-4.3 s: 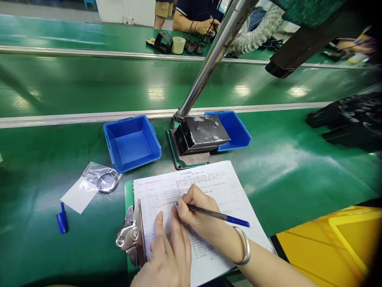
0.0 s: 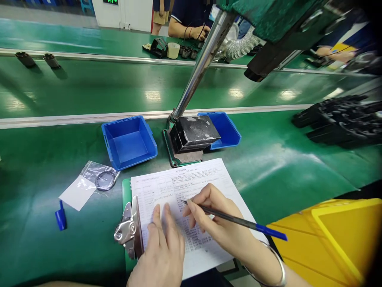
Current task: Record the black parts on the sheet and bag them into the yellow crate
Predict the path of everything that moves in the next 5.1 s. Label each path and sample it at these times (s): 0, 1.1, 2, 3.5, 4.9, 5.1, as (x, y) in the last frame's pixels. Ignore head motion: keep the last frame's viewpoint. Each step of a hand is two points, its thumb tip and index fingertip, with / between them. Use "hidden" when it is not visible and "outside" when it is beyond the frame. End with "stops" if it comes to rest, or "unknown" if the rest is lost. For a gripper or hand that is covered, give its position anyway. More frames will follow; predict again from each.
blue and black ballpoint pen: (233, 219) (222, 233) (219, 229) (200, 233) (216, 280) outside
small clear bag with black ring: (100, 176) (100, 176) (100, 176) (60, 183) (158, 227) (161, 243)
left hand: (177, 245)/(175, 218) (179, 248)/(177, 218) (181, 250)/(179, 218) (66, 192)/(62, 186) (155, 238)/(152, 259) (173, 258)/(165, 256)
right hand: (188, 204)/(195, 209) (189, 215)/(196, 223) (187, 213)/(194, 220) (182, 221)/(188, 216) (174, 257)/(193, 260) (181, 258)/(198, 256)

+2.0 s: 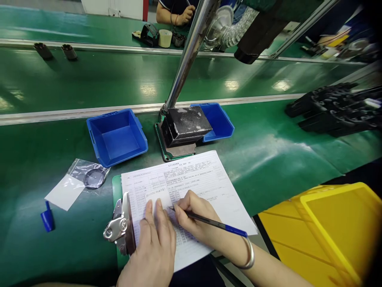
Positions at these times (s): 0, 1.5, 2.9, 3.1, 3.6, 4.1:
blue and black ballpoint pen: (208, 221) (190, 226) (199, 275) (211, 283) (201, 280) (189, 286)
small clear bag with black ring: (90, 175) (33, 187) (144, 226) (146, 243) (141, 245) (137, 240)
left hand: (172, 243)/(170, 212) (38, 195)/(37, 188) (141, 236)/(136, 258) (158, 256)/(149, 254) (150, 264)/(143, 262) (139, 254)/(137, 267)
right hand: (177, 207)/(184, 214) (172, 216)/(177, 210) (157, 256)/(175, 258) (162, 257)/(181, 254) (158, 260)/(174, 258) (155, 254)/(164, 265)

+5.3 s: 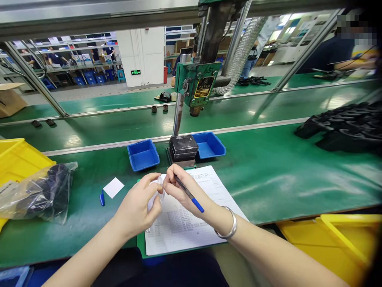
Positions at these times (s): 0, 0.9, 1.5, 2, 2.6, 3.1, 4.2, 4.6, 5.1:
blue and black ballpoint pen: (189, 193) (179, 205) (180, 205) (179, 205) (188, 192) (178, 196) (175, 196) (171, 192) (174, 193)
small clear bag with black ring: (159, 188) (144, 188) (152, 194) (157, 199) (156, 192) (155, 193) (159, 197) stops
white paper label: (171, 203) (171, 203) (171, 203) (169, 202) (173, 183) (165, 189) (167, 201) (166, 196) (164, 194)
left hand: (158, 197)/(164, 196) (142, 191)/(141, 195) (150, 202)/(149, 204) (155, 204)/(159, 199) (158, 201)/(161, 180) (159, 200)/(160, 180) (163, 209)/(166, 186) (162, 206)/(166, 185) (162, 206)/(164, 183)
right hand: (165, 185)/(174, 183) (175, 211)/(174, 197) (179, 212)/(176, 199) (178, 206)/(176, 197) (176, 186)/(186, 181) (167, 192)/(177, 185) (167, 198)/(170, 188) (161, 195)/(167, 183) (160, 193)/(169, 183)

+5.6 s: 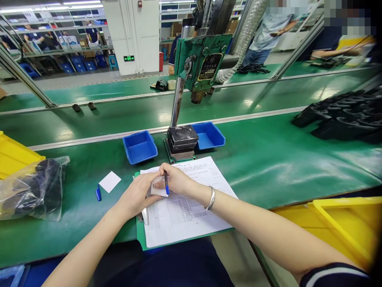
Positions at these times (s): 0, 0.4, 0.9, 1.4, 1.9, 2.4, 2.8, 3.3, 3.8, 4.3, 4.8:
blue and black ballpoint pen: (166, 183) (161, 181) (162, 181) (168, 183) (163, 185) (159, 185) (159, 181) (166, 173) (166, 190) (164, 191) (162, 190)
small clear bag with black ring: (155, 187) (152, 187) (147, 186) (145, 188) (143, 191) (142, 190) (141, 193) (138, 187) (136, 189) (136, 190) (135, 187)
white paper label: (159, 187) (156, 187) (153, 185) (150, 187) (145, 191) (140, 189) (139, 193) (132, 189) (135, 192) (134, 193) hidden
left hand: (160, 196)/(161, 174) (159, 199)/(158, 171) (140, 182)/(139, 170) (140, 180)/(140, 173) (131, 175)/(137, 172) (130, 173)/(134, 170) (129, 173)/(134, 169) (129, 174)/(128, 169) (140, 179)/(139, 174) (140, 176)/(140, 180) (142, 178)/(142, 181)
right hand: (154, 186)/(162, 176) (148, 188)/(159, 176) (146, 187)/(159, 174) (147, 187)/(160, 176) (143, 186)/(157, 178) (140, 186)/(154, 176) (139, 189)/(154, 177) (147, 173)/(157, 175) (144, 181)/(157, 175) (143, 183)/(156, 177) (140, 180)/(155, 174)

